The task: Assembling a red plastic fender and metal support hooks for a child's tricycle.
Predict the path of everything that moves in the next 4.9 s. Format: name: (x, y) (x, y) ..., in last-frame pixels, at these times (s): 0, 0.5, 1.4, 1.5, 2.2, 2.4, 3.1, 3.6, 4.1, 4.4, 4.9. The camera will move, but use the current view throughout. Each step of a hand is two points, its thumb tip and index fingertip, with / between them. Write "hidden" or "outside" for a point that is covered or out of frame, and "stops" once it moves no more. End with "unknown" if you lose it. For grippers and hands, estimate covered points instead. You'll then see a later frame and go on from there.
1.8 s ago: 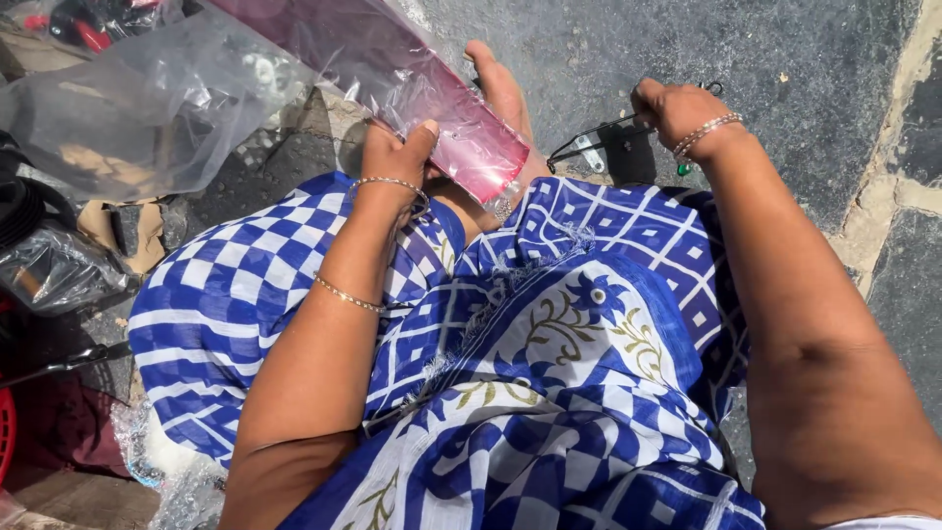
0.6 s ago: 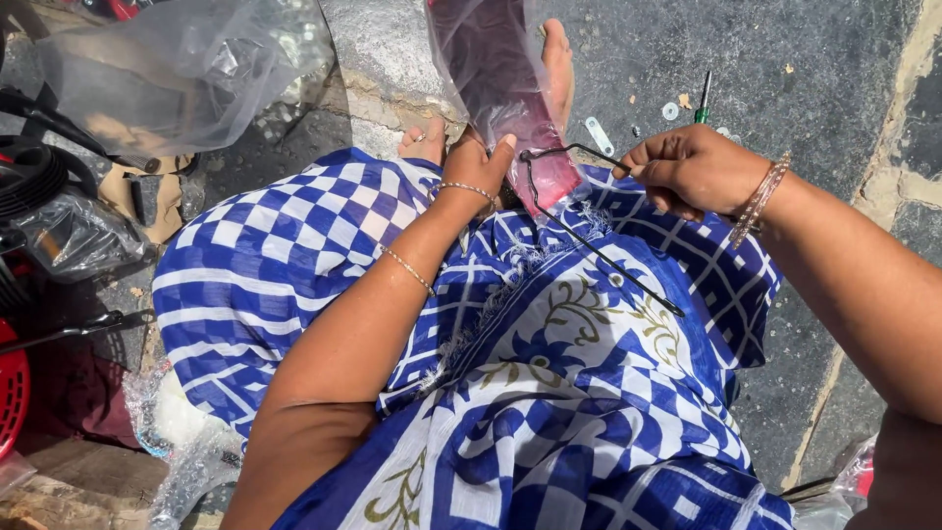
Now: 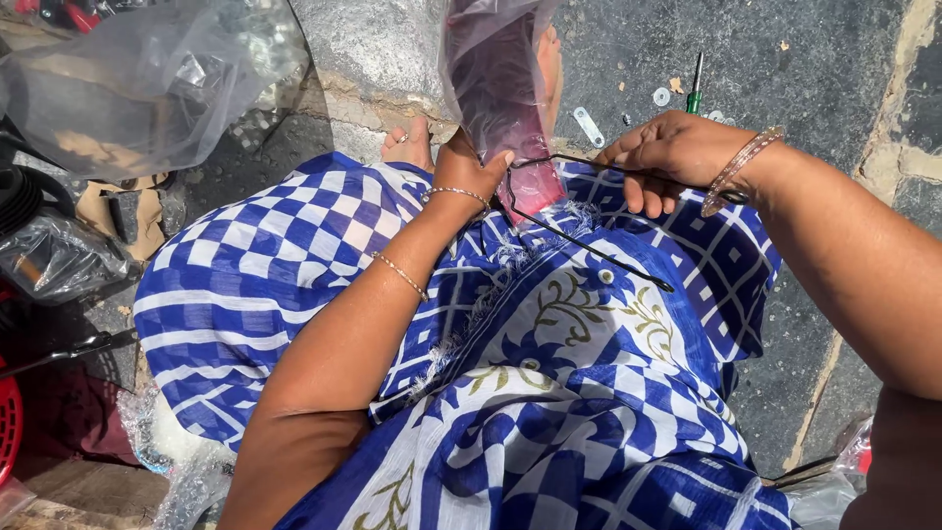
red plastic fender in clear wrap: (503, 85) (484, 76) (357, 53) (350, 56) (335, 50) stops
black U-shaped wire support: (581, 203) (588, 184) (404, 11) stops
small metal bolt: hidden hidden (629, 99) (608, 107) (539, 150) stops
small metal nut: hidden hidden hidden (603, 108) (540, 151) stops
left hand: (512, 154)/(484, 126) (498, 156)/(465, 153) (408, 116)/(389, 105) (408, 108)/(374, 109) (533, 158)/(532, 144) (532, 159)/(534, 149) (537, 166)/(532, 156) (535, 162)/(533, 155) stops
right hand: (623, 154)/(599, 164) (680, 82)/(682, 92) (632, 94)/(634, 83) (612, 109)/(613, 91) (546, 158)/(558, 136) (553, 151)/(547, 137) (553, 161)/(556, 141) (562, 154)/(553, 137) (559, 146)/(544, 151) (559, 146)/(547, 135) (544, 160)/(546, 143)

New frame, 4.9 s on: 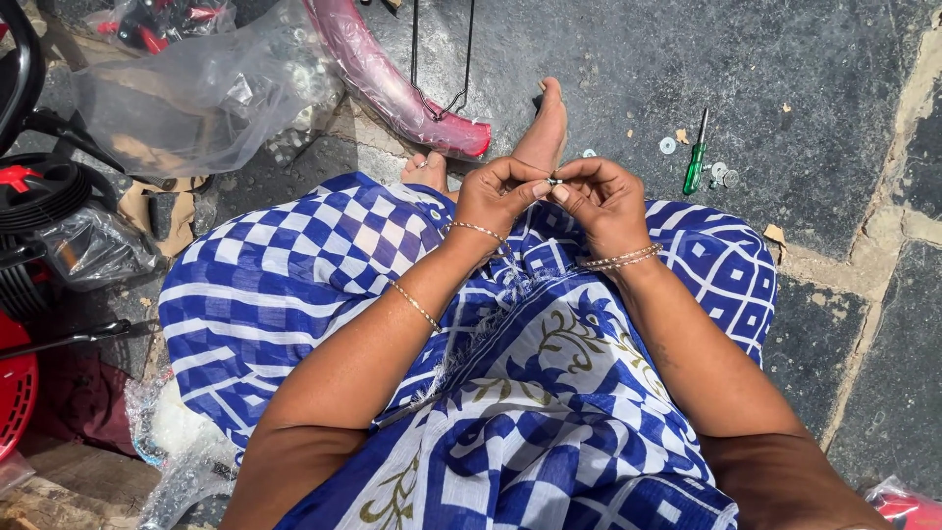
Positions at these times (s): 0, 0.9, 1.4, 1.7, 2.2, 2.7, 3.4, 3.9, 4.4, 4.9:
red plastic fender in clear wrap: (375, 77) (375, 77) (375, 77) (375, 77) (374, 63) (428, 64) (486, 96) (488, 104) stops
black U-shaped wire support: (442, 44) (442, 44) (442, 44) (440, 30) (447, 12) (562, 18) (570, 123) stops
small metal bolt: (552, 181) hidden hidden hidden hidden hidden (505, 127) (507, 124) (540, 151) (549, 158)
small metal nut: (556, 181) hidden hidden (625, 113) stops
left hand: (544, 186)/(543, 179) (407, 91)/(404, 90) (412, 107)/(407, 109) (420, 114)/(414, 116) (429, 128)/(422, 129) (449, 110)/(440, 109) (505, 130)/(494, 129) (504, 133)/(496, 127) (532, 159)/(529, 150) (543, 166)/(540, 154)
right hand: (558, 188)/(560, 172) (627, 117)/(631, 114) (584, 86)/(592, 80) (452, 67)/(509, 55) (433, 73)/(449, 63) (559, 107)/(571, 27) (556, 192)/(568, 136) (544, 204)/(541, 184) (590, 173)/(565, 147) (594, 175)/(574, 141)

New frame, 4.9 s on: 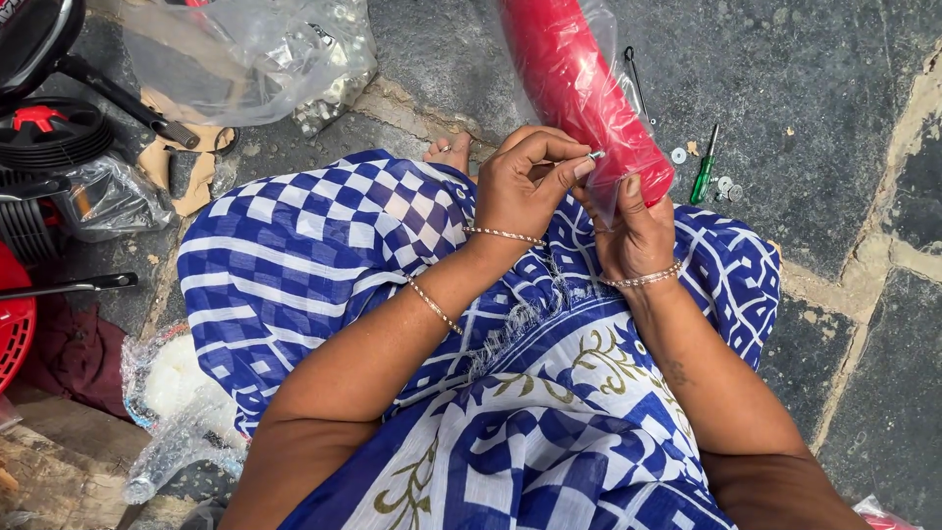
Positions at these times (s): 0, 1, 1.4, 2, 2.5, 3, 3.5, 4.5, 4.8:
red plastic fender in clear wrap: (577, 88) (584, 100) (602, 107) (605, 99) (568, 102) (556, 101) (529, 96) (579, 114) (591, 118)
small metal bolt: (595, 156) (589, 168) (595, 176) hidden hidden hidden hidden hidden hidden
left hand: (588, 164)/(585, 151) (587, 169)/(574, 165) (586, 177)/(577, 173) (556, 157)/(576, 164) (567, 185)/(566, 192) (567, 183)/(567, 189) (564, 179)/(569, 174) (567, 197)/(546, 195) (578, 187)/(565, 188)
right hand: (636, 178)/(616, 145) (620, 191)/(608, 165) (610, 204)/(606, 184) (599, 210)/(595, 187) (582, 215)/(578, 195) (583, 214)/(586, 186) (585, 233)/(577, 183) (578, 187)/(586, 182) (580, 190)/(585, 185)

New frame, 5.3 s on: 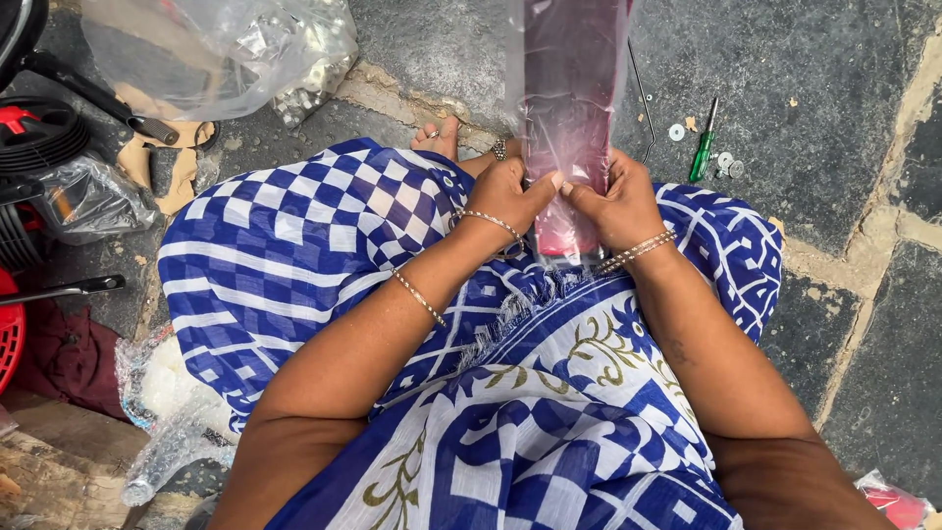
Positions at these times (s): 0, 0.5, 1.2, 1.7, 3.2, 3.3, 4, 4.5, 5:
red plastic fender in clear wrap: (570, 103) (532, 101) (513, 98) (530, 89) (498, 90) (501, 89) (504, 85) (529, 78) (540, 80)
black U-shaped wire support: (642, 100) (642, 100) (642, 100) (642, 100) (773, 69) (746, 138) (584, 186) (618, 196) (604, 181)
small metal bolt: hidden hidden hidden hidden hidden hidden (516, 148) (531, 155) (533, 161)
left hand: (559, 177)/(543, 189) (541, 180)/(541, 177) (523, 161)/(523, 155) (536, 156)/(521, 163) (505, 153)/(495, 148) (507, 149)/(491, 147) (511, 151)/(500, 161) (528, 150)/(502, 150) (529, 156)/(495, 158)
right hand: (561, 188)/(562, 160) (551, 181)/(550, 159) (563, 164)/(558, 140) (543, 175)/(541, 149) (698, 106)/(827, 36) (652, 168)/(771, 74) (526, 204)/(618, 138) (538, 211)/(645, 157) (695, 112)/(699, 88)

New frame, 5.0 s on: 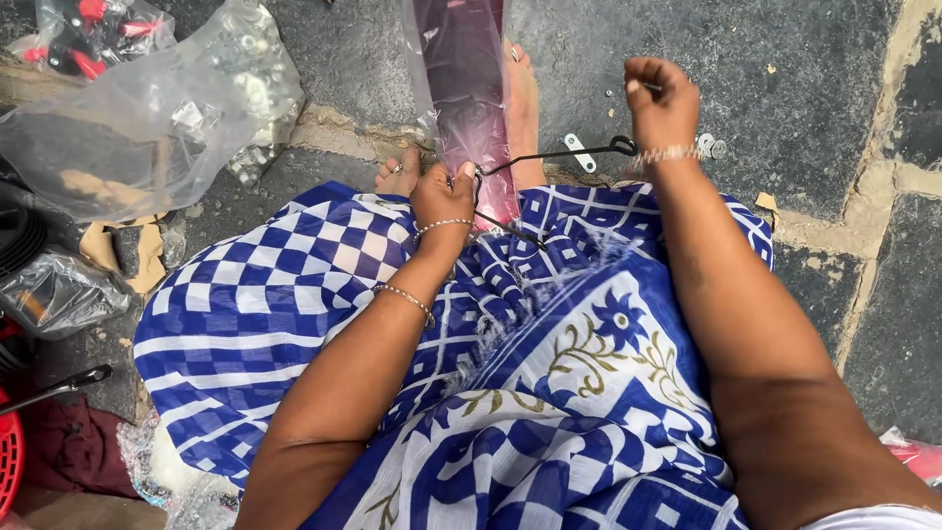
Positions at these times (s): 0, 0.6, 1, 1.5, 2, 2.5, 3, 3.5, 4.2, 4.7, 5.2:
red plastic fender in clear wrap: (467, 91) (469, 82) (459, 90) (455, 78) (460, 73) (468, 80) (486, 126) (502, 129) (498, 130) (498, 128) (503, 123)
black U-shaped wire support: (533, 188) (542, 195) (530, 179) (524, 181) (536, 175) (554, 196) (580, 217) (588, 240) (591, 262) (593, 265) (593, 273)
small metal bolt: (477, 171) (467, 158) (457, 152) hidden hidden hidden hidden hidden hidden hidden hidden
left hand: (471, 167)/(439, 175) (465, 158)/(447, 172) (452, 146)/(437, 164) (451, 148)/(438, 164) (450, 148)/(440, 164) (453, 163)/(449, 172) (474, 196)/(464, 206) (481, 205)/(471, 220) stops
right hand: (628, 92)/(628, 67) (597, 93)/(599, 90) (496, 195)/(491, 178) (453, 164)/(450, 152) (450, 165)/(447, 151) (459, 192)/(461, 176) (476, 229)/(477, 218) (482, 243)/(483, 222) (482, 237)/(493, 229) stops

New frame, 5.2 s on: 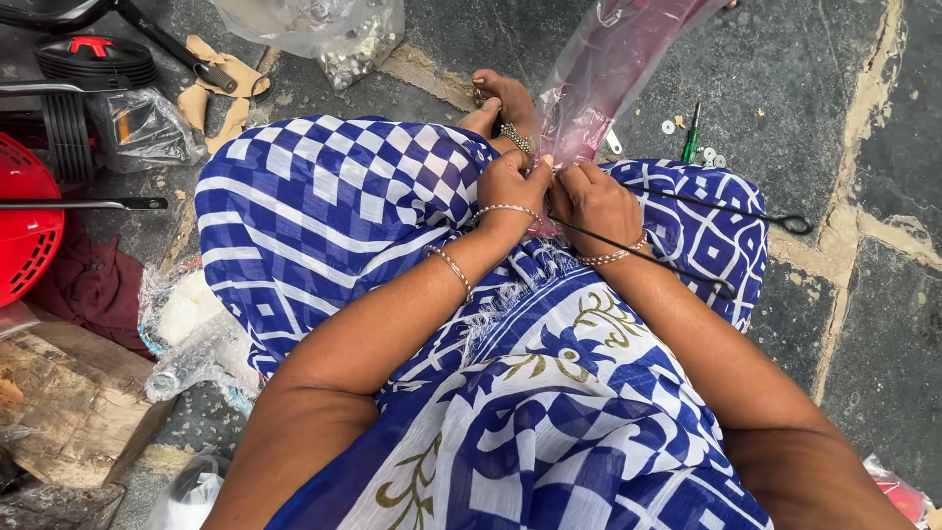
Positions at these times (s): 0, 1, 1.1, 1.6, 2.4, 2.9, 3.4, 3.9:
red plastic fender in clear wrap: (601, 81) (602, 84) (604, 83) (602, 81) (603, 74) (607, 79) (561, 90) (549, 96)
black U-shaped wire support: (662, 227) (658, 229) (660, 229) (660, 218) (653, 226) (658, 224) (641, 210) (624, 194)
left hand: (553, 157)/(539, 174) (558, 149)/(528, 184) (560, 145)/(529, 185) (553, 141)/(533, 180) (550, 138)/(532, 176) (553, 141)/(533, 175) (538, 147)/(524, 167) (536, 146)/(516, 168)
right hand: (552, 183)/(568, 183) (553, 177)/(563, 173) (553, 175)/(567, 177) (550, 171)/(562, 170) (550, 166)/(564, 154) (550, 170)/(563, 171) (560, 186)/(563, 160) (572, 217)/(619, 132)

